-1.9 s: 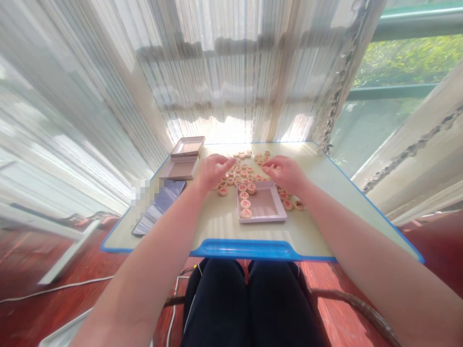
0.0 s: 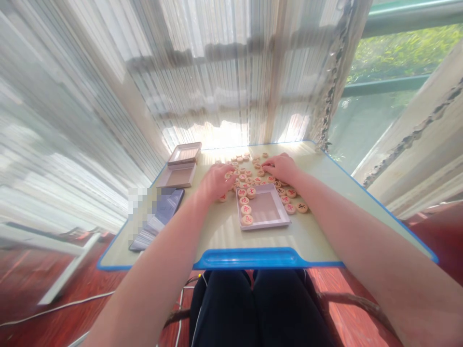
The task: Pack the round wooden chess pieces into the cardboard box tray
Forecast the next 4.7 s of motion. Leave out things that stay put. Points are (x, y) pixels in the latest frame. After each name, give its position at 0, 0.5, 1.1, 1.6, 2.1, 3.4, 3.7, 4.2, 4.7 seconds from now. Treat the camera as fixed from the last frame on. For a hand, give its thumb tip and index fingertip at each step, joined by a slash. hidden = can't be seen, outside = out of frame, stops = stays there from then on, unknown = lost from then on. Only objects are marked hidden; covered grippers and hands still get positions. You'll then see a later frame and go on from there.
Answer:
round wooden chess piece: (265, 169) (265, 169) (263, 171) (264, 178) (261, 203) (253, 204) stops
left hand: (235, 176)/(235, 173) (234, 176)/(235, 176) (234, 176)/(235, 178) (230, 173)/(231, 172) (226, 186)/(228, 188) stops
right hand: (263, 168)/(262, 167) (268, 169)/(262, 167) (263, 175)/(260, 170) (266, 183)/(262, 174) (263, 206)/(262, 205) (257, 203)/(254, 206) (258, 203)/(256, 208) (256, 204)/(256, 207) (263, 196)/(259, 196)

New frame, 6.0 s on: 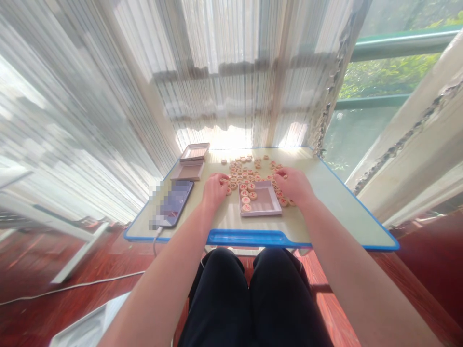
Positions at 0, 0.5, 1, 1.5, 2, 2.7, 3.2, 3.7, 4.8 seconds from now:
right hand: (277, 175)/(275, 176) (281, 174)/(276, 166) (280, 195)/(277, 192) (284, 199)/(285, 199) (283, 204)/(279, 201) (279, 198)/(278, 195) (279, 198)/(279, 195) (280, 199)/(280, 195) (276, 190)/(279, 190)

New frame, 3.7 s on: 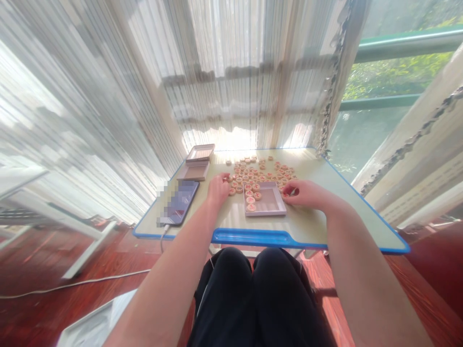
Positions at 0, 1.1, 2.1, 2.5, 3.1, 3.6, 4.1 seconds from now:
left hand: (224, 183)/(230, 176) (232, 184)/(233, 183) (233, 176)/(234, 179) (234, 179)/(235, 181) (234, 178)/(234, 181) (229, 178)/(231, 178) (233, 183)/(234, 182)
right hand: (285, 199)/(284, 196) (281, 190)/(283, 190) (260, 193)/(259, 190) (259, 196)/(257, 193) (258, 195)/(258, 194) (259, 195)/(259, 194) (265, 187)/(264, 189)

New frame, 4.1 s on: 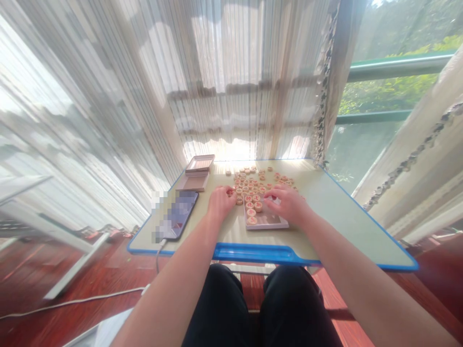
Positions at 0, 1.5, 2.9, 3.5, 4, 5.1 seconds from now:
round wooden chess piece: hidden (258, 199) (264, 203) (261, 217) stops
left hand: (234, 194)/(234, 193) (257, 204)/(255, 186) (243, 200)/(248, 192) (233, 192)/(237, 191) stops
right hand: (266, 199)/(265, 201) (259, 204)/(257, 196) (264, 207)/(264, 202) (264, 219)/(262, 215) (263, 218)/(262, 218) (270, 199)/(266, 195)

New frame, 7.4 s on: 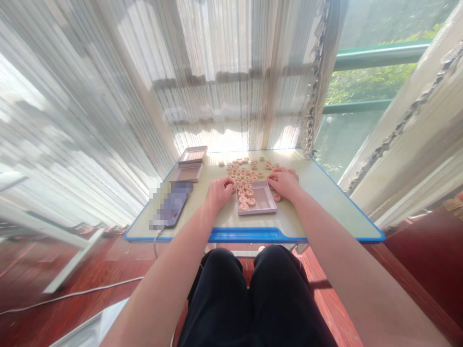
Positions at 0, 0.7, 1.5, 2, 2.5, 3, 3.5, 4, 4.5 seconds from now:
right hand: (267, 179)/(268, 180) (271, 175)/(267, 166) (260, 199)/(259, 192) (260, 198)/(259, 196) (254, 201)/(253, 198) (253, 202)/(253, 199) (261, 193)/(257, 198) (262, 194)/(257, 195) (257, 192)/(253, 191)

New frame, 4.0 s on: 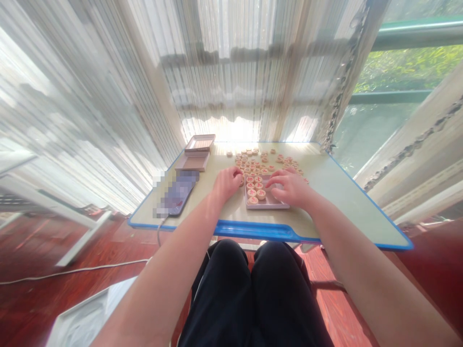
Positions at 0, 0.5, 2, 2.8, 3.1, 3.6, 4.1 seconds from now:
right hand: (272, 189)/(266, 190) (267, 186)/(263, 185) (269, 192)/(264, 184) (260, 196)/(261, 194) (259, 193)/(261, 190) (264, 182)/(261, 183) (271, 172)/(269, 165)

